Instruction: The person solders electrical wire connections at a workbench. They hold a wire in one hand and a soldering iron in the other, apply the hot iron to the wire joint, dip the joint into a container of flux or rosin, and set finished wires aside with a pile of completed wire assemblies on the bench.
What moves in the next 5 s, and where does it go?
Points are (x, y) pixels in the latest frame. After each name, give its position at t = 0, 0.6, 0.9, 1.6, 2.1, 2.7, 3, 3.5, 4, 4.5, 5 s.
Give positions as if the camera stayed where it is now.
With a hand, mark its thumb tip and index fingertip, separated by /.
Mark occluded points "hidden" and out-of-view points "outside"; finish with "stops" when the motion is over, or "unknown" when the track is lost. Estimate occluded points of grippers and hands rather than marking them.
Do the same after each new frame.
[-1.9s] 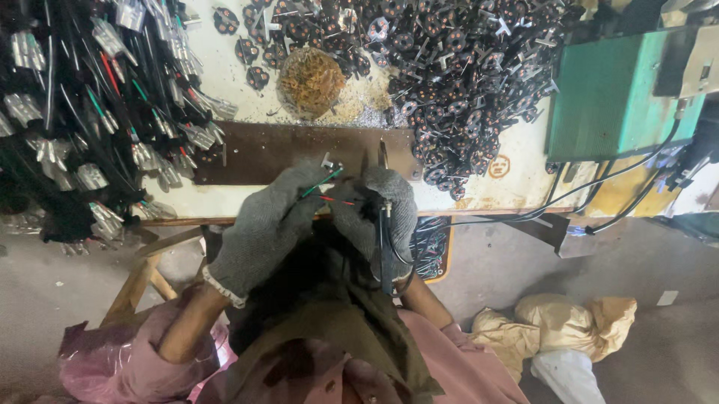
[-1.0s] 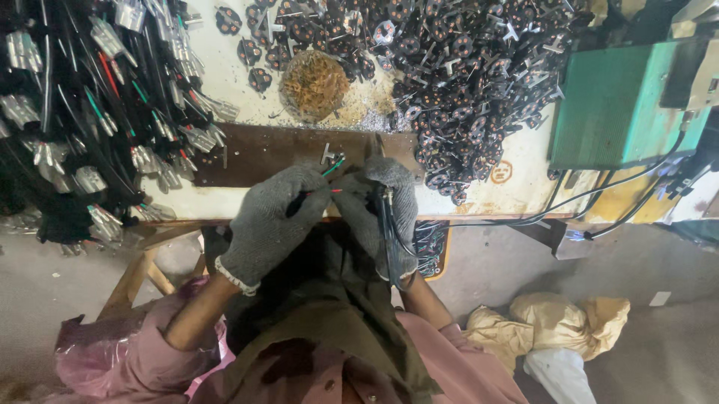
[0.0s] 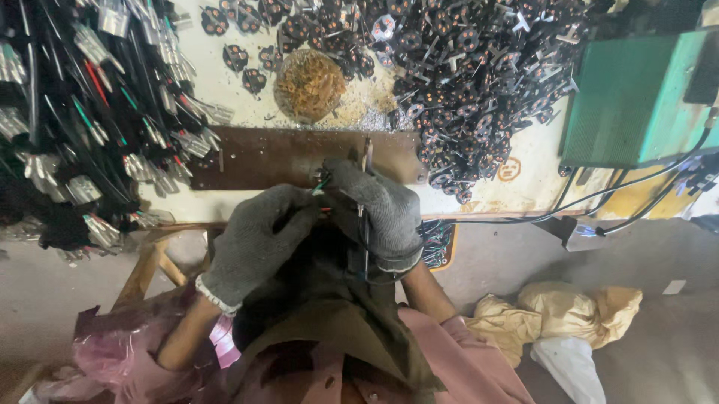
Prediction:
soldering iron with blue handle: (365, 213) (369, 208) (370, 207) (380, 201) (387, 233) (379, 238) (385, 235) (378, 236) (377, 244) (419, 213) (429, 162)
black cable with red and green leads and contact disc: (315, 199) (328, 204) (324, 186) (320, 179) (320, 180) (322, 184) (326, 183) (327, 183) (328, 182) (329, 182) (283, 180)
left hand: (309, 212)/(310, 197) (327, 209)/(326, 194) (321, 193)/(320, 179) (320, 180)/(316, 177) (327, 183)/(316, 180) (337, 204)/(326, 183) (333, 194)/(325, 181) (336, 197)/(325, 184) (335, 204)/(324, 186) (327, 190)/(323, 173) (288, 190)/(278, 185)
right hand: (337, 201)/(340, 175) (346, 189)/(347, 163) (344, 189)/(345, 162) (344, 197)/(354, 170) (363, 217)/(366, 202) (358, 220)/(360, 211) (361, 214)/(366, 208) (348, 218)/(355, 212) (354, 226)/(357, 221) (394, 210)/(401, 195) (391, 154)/(412, 140)

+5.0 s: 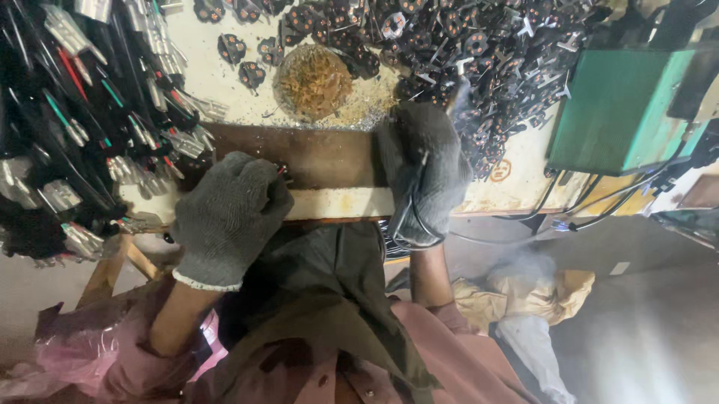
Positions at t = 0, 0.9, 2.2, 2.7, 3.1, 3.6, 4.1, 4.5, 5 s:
soldering iron with blue handle: (427, 163) (363, 216) (400, 203) (407, 209) (408, 203) (410, 195) (428, 252) (381, 218) (378, 222)
black cable with red and green leads and contact disc: (275, 177) (272, 172) (325, 203) (318, 223) hidden hidden hidden hidden hidden
black cable with red and green leads: hidden hidden hidden hidden hidden (240, 141) (289, 200) (307, 209) (301, 211)
left hand: (280, 187)/(270, 182) (271, 178)/(267, 185) (323, 206)/(291, 162) (283, 233)/(294, 209) (408, 183)/(433, 139) (180, 187)/(185, 145) (289, 211)/(287, 203) (299, 219)/(299, 206) (300, 223)/(301, 210)
right hand: (389, 153)/(411, 140) (350, 192)/(349, 165) (374, 163)/(395, 160) (381, 165)/(392, 150) (384, 157)/(397, 147) (394, 162)/(403, 166) (385, 204)/(370, 206) (328, 207)/(332, 200) (327, 205)/(332, 184)

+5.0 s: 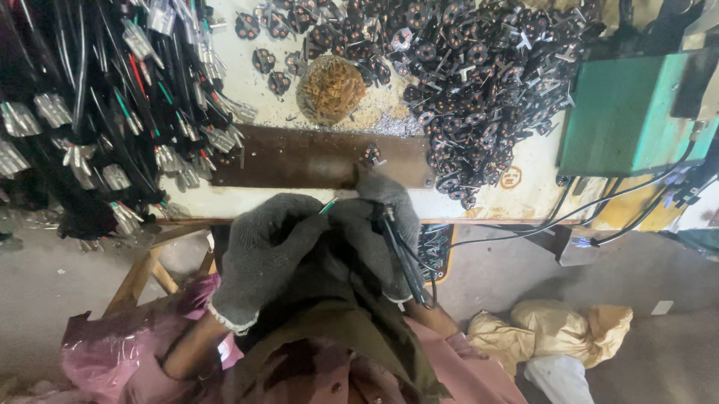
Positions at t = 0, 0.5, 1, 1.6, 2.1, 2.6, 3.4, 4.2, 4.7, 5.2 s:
soldering iron with blue handle: (392, 230) (397, 226) (395, 205) (394, 216) (397, 247) (391, 240) (386, 238) (395, 227) (401, 240) (401, 230)
black cable with red and green leads: (319, 215) (338, 217) (325, 114) (318, 183) (326, 188) (330, 190) (331, 190) (331, 183) (327, 187) (325, 204)
round black switch contact disc: (372, 155) (372, 155) (368, 158) (345, 174) (345, 174) (345, 174) (345, 174) (342, 169) (339, 176) (349, 168)
left hand: (318, 224)/(319, 213) (334, 222)/(336, 214) (345, 116)/(329, 114) (321, 189)/(316, 179) (335, 196)/(325, 192) (339, 197)/(333, 180) (342, 197)/(335, 184) (337, 186)/(333, 180) (336, 192)/(329, 185) (335, 209)/(335, 181)
right hand: (343, 212)/(349, 193) (360, 205)/(362, 203) (364, 171)/(381, 153) (349, 202)/(367, 172) (373, 226)/(378, 214) (359, 228)/(363, 217) (364, 220)/(369, 210) (376, 206)/(382, 193) (386, 209)/(378, 201) (355, 216)/(357, 204)

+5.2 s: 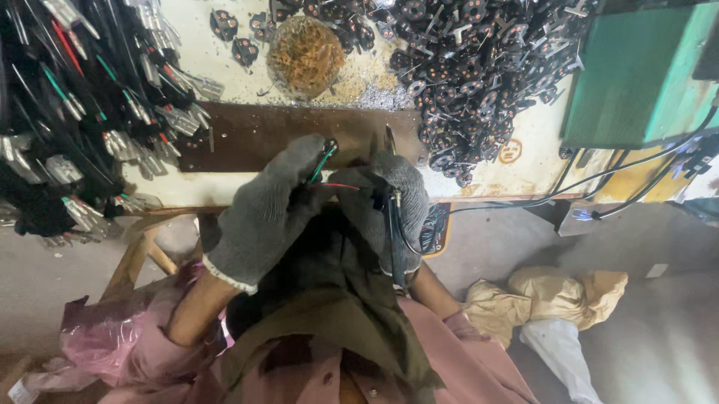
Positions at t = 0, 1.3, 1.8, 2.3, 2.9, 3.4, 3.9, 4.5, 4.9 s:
soldering iron with blue handle: (394, 208) (398, 196) (369, 197) (376, 197) (374, 192) (387, 218) (380, 227) (382, 218) (374, 226)
black cable with red and green leads: (311, 184) (259, 71) (322, 192) (325, 167) stops
round black switch contact disc: (330, 147) (253, 21) (329, 159) (340, 156) (337, 150) (334, 156) stops
left hand: (319, 191)/(317, 161) (279, 101)/(272, 95) (323, 195)/(323, 179) (323, 171)/(321, 160) (318, 164)/(316, 153) (320, 174)/(314, 168) (321, 173)/(317, 161) (327, 169)/(319, 162) (330, 171)/(321, 161)
right hand: (345, 195)/(347, 182) (358, 174)/(371, 162) (352, 180)/(347, 160) (356, 174)/(358, 154) (338, 173)/(350, 145) (366, 205)/(362, 192) (356, 197)/(355, 197) (356, 197)/(360, 192) (356, 199)/(358, 198)

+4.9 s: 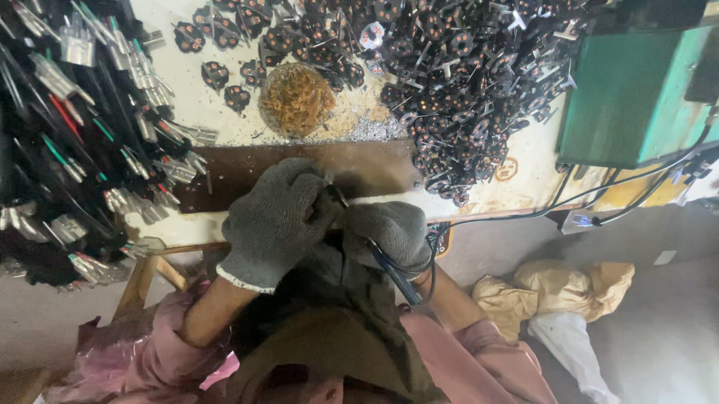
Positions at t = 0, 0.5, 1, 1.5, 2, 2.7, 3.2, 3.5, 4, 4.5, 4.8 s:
soldering iron with blue handle: (374, 247) (380, 242) (379, 244) (401, 209) (411, 192) (377, 227) (382, 253) (400, 235) (407, 221) (406, 205) (403, 204)
black cable with red and green leads: (318, 192) (321, 190) (320, 194) (286, 196) (294, 186) (290, 191) (265, 191) (265, 190) (317, 195) (301, 212) hidden
round black switch contact disc: (327, 182) (328, 184) (327, 186) (296, 191) (303, 182) (301, 185) (282, 181) (281, 180) (328, 187) (362, 203) hidden
round black switch contact disc: hidden hidden hidden hidden hidden hidden (371, 151) (372, 153) (360, 166) stops
left hand: (328, 198)/(318, 189) (327, 202)/(318, 179) (325, 208)/(317, 187) (293, 195)/(288, 191) (295, 187)/(291, 185) (301, 197)/(291, 193) (274, 185)/(272, 191) (273, 187)/(272, 189) (322, 199)/(319, 193) (286, 223)/(275, 217) (460, 282)/(514, 230)
right hand: (355, 220)/(357, 220) (353, 213)/(353, 213) (349, 209)/(349, 206) (499, 192)/(519, 219) (382, 154)/(400, 131) (369, 199)/(362, 179) (351, 217)/(343, 209) (371, 201)/(377, 177) (375, 198)/(379, 186) (375, 174)/(389, 167) (387, 178)/(396, 165)

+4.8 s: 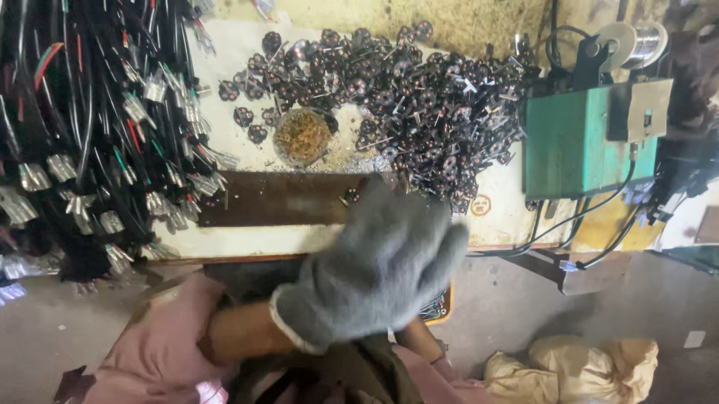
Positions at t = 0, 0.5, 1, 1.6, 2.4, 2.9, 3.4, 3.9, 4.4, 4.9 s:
soldering iron with blue handle: (391, 237) (387, 236) (385, 247) (361, 263) (380, 260) (384, 261) (381, 258) (389, 258) (388, 244) (395, 269)
black cable with red and green leads: hidden hidden (154, 172) (313, 239) (300, 248) (315, 251) (314, 260) (308, 240) (292, 201) (307, 226)
round black switch contact disc: (351, 196) (351, 196) (351, 196) (351, 196) (351, 196) (351, 196) (351, 196) (351, 196) (349, 204) (330, 212)
left hand: (427, 274)/(460, 219) (175, 43)/outside (123, 216)/(144, 188) (306, 261)/(307, 244) (295, 245)/(297, 232) (315, 264)/(314, 252) (314, 268)/(318, 253) (317, 246)/(310, 239) (306, 194)/(289, 195) (320, 230)/(315, 220)
right hand: (374, 205)/(381, 196) (361, 210)/(363, 205) (354, 223)/(352, 212) (339, 231)/(343, 220) (325, 254)/(326, 247) (332, 251)/(339, 230) (342, 260)/(352, 233) (346, 239)/(353, 233) (362, 219)/(369, 196) (362, 254)/(367, 239)

